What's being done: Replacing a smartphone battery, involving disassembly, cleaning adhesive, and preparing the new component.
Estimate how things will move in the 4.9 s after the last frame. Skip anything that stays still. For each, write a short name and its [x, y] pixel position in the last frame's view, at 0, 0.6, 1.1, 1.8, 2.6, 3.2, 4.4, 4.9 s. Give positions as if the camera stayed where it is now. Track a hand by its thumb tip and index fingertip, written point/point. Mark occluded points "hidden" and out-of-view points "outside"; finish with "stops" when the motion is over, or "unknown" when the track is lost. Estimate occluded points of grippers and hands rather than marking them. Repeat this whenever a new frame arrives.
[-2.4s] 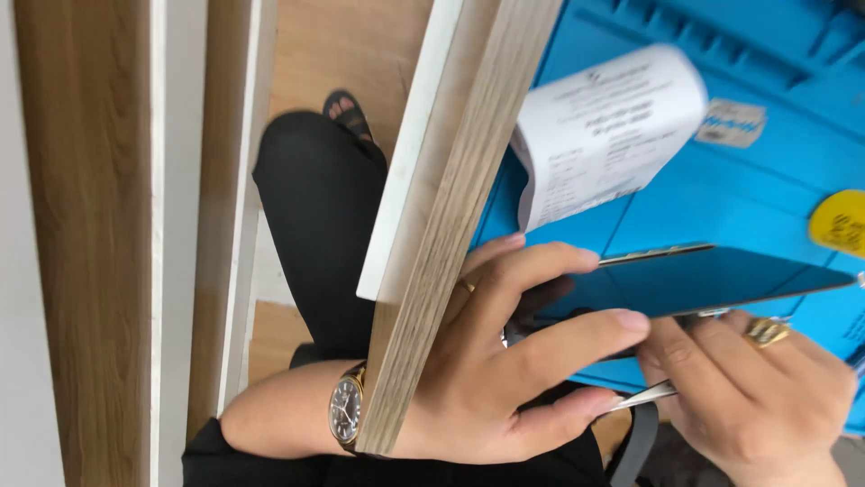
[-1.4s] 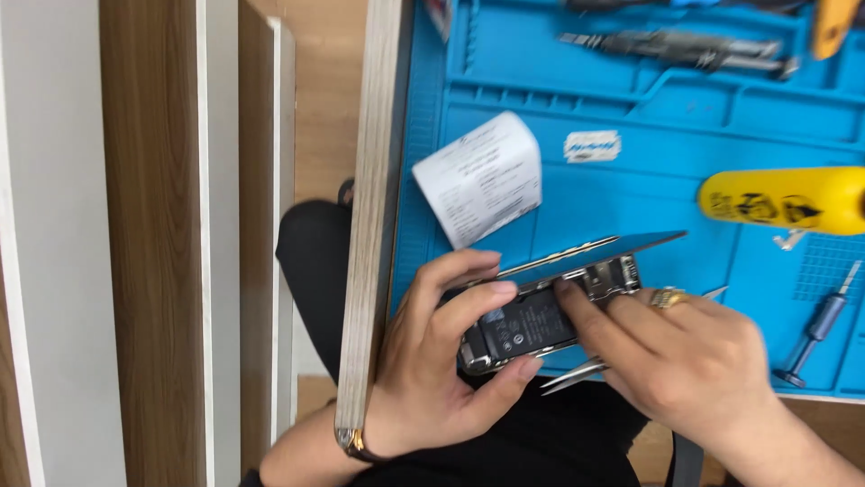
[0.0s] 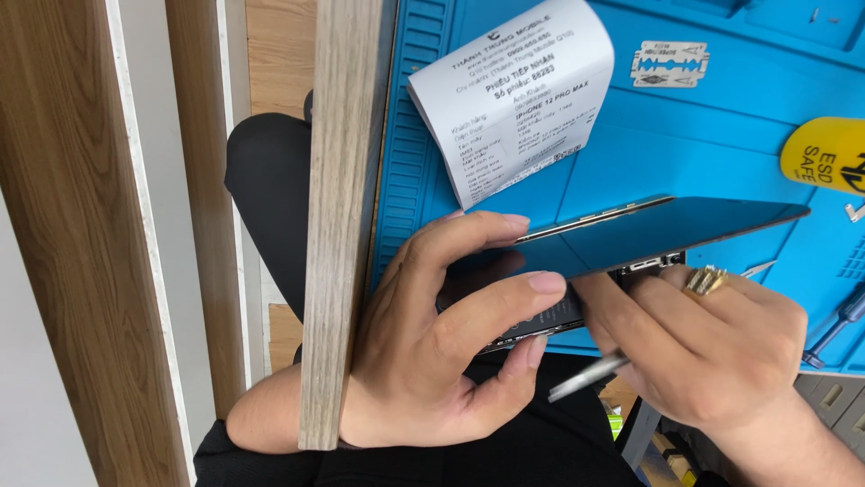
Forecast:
opened smartphone: [608, 271] [614, 254] [619, 281] [823, 374] [724, 277] [748, 281] [686, 298] [637, 263]
silver metal tweezers: [592, 375] [630, 376] [841, 417] outside outside outside [682, 356] [638, 334]
small metal connector cover plate: [856, 211] [856, 211] [856, 211] [856, 211] [856, 211] outside [645, 263] hidden
left hand: [536, 333]/[551, 280] [502, 315]/[548, 274] [511, 326]/[556, 287] [745, 462]/[759, 352] [694, 406]/[728, 289] [698, 421]/[704, 277] [660, 434]/[623, 286] [646, 425]/[614, 287]
right hand: [593, 304]/[587, 276] [600, 326]/[626, 304] [737, 467]/[733, 356] outside outside outside [659, 390]/[675, 373] [616, 365]/[630, 342]

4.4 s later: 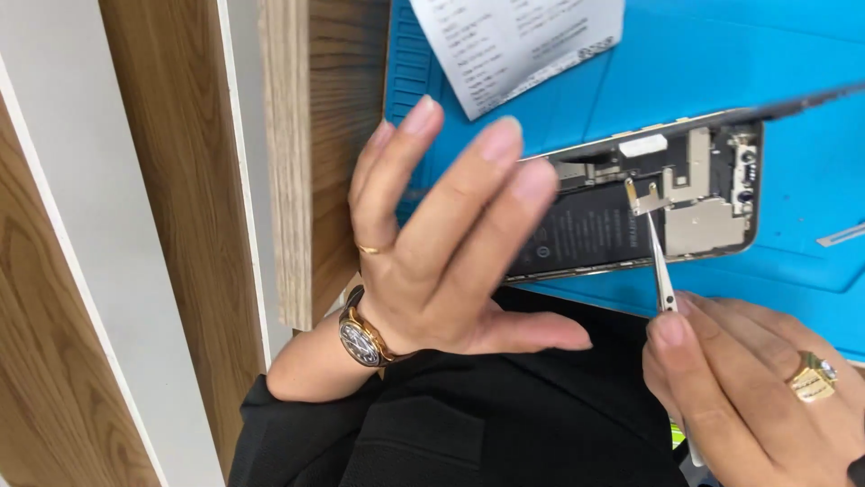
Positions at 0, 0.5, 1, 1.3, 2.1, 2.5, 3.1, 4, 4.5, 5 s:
opened smartphone: [622, 203] [604, 181] [608, 175] [619, 184] [665, 206] [654, 206] [668, 200] [662, 214] [654, 209] [561, 216]
silver metal tweezers: [669, 304] [623, 278] [620, 269] [810, 352] outside outside outside hidden hidden hidden
small metal connector cover plate: [646, 200] hidden hidden hidden [601, 172] [601, 172] [601, 172] [601, 172] hidden hidden
blue precision screwdriver: outside outside outside outside outside outside outside outside [792, 399] [668, 359]
left hand: [576, 356]/[551, 188] [579, 355]/[576, 210] [568, 353]/[569, 212] [585, 364]/[572, 220] [603, 379]/[576, 226] [602, 372]/[572, 226] [629, 359]/[584, 223] [627, 362]/[582, 241] [593, 325]/[586, 260] [522, 292]/[526, 257]
right hand: [646, 347]/[651, 320] [601, 315]/[611, 286] [599, 305]/[610, 278] [778, 372]/[803, 372] outside outside outside outside [757, 411]/[750, 354] [667, 384]/[696, 342]

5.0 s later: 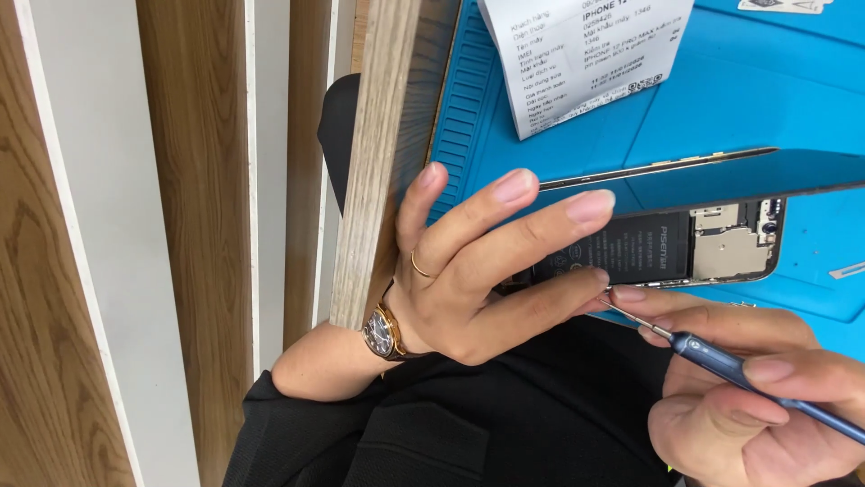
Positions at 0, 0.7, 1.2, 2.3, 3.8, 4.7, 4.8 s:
opened smartphone: [649, 227] [635, 219] [636, 216] [646, 216] [660, 208] [641, 247] [636, 248]
blue precision screwdriver: [737, 371] [726, 361] [728, 359] [769, 374] [783, 290] [741, 226] [741, 229]
left hand: [607, 298]/[606, 265] [598, 277]/[602, 264] [598, 278]/[603, 262] [608, 333]/[605, 255] [648, 382]/[631, 221] [632, 401]/[622, 235] [636, 401]/[622, 240]
right hand: [744, 393]/[765, 355] [738, 396]/[759, 346] [741, 387]/[762, 347] [807, 416]/[790, 355] [730, 266]/[766, 260] [727, 252]/[864, 271] [705, 260]/[844, 250]

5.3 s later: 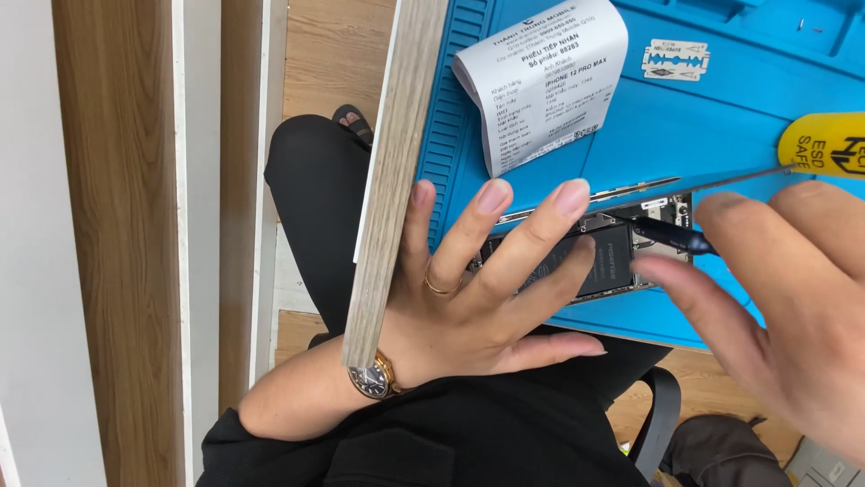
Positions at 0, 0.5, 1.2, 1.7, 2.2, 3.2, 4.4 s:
opened smartphone: [601, 243] [608, 227] [595, 214] [600, 209] stops
blue precision screwdriver: [672, 234] [730, 326] [697, 263] [701, 257] [705, 259] stops
left hand: [618, 361]/[583, 243] [618, 380]/[599, 240] [625, 316]/[599, 248] [624, 275]/[607, 240] [625, 282]/[606, 236] [626, 311]/[609, 242] [626, 305]/[607, 239]
right hand: [655, 273]/[725, 237] [705, 346]/[692, 297] [682, 255]/[700, 255] [681, 248]/[700, 245] [683, 247]/[703, 249] [674, 245]/[696, 245] [677, 246]/[694, 247]

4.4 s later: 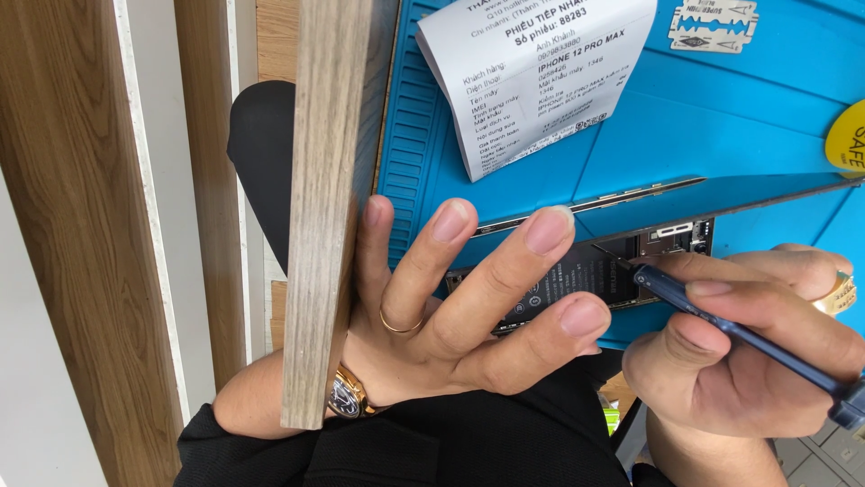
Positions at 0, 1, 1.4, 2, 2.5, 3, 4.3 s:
opened smartphone: [595, 252] [594, 251] [595, 252] [619, 263] [668, 259] [682, 251] [648, 264]
blue precision screwdriver: [719, 321] [719, 325] [719, 325] outside outside outside [761, 394]
left hand: [616, 360]/[593, 311] [614, 360]/[590, 311] [609, 359]/[591, 313] [616, 369]/[586, 318] [641, 347]/[623, 308] [648, 338]/[643, 296] [639, 352]/[577, 346]
right hand: [682, 303]/[703, 294] [687, 307]/[714, 303] [687, 307]/[712, 306] outside/[831, 346] outside outside [743, 346]/[762, 350]

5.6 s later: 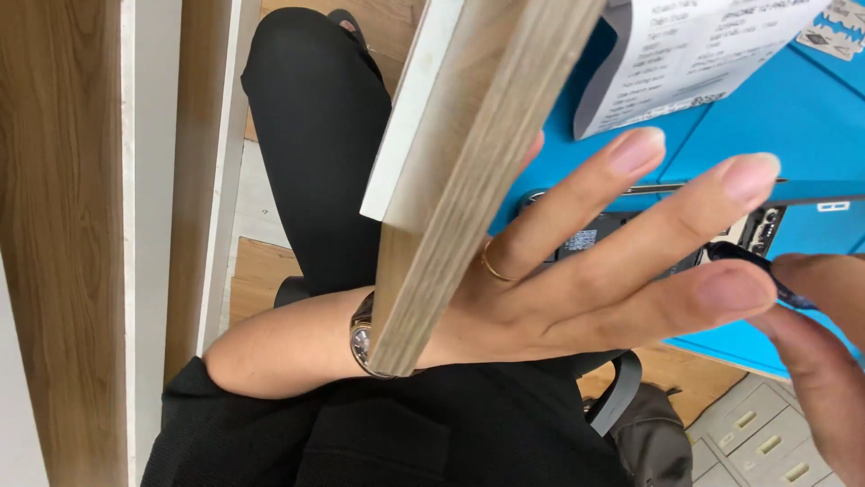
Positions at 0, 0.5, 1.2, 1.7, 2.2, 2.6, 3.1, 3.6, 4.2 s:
opened smartphone: [649, 230] [623, 228] [815, 252] [763, 240] [829, 246] [828, 242] [860, 273] [854, 287] [840, 259]
left hand: [750, 302]/[752, 295] [760, 337]/[743, 309] [736, 338]/[841, 314] [676, 321]/[829, 299] [743, 331]/outside [738, 328]/outside [754, 346]/outside [750, 349]/outside [738, 333]/outside

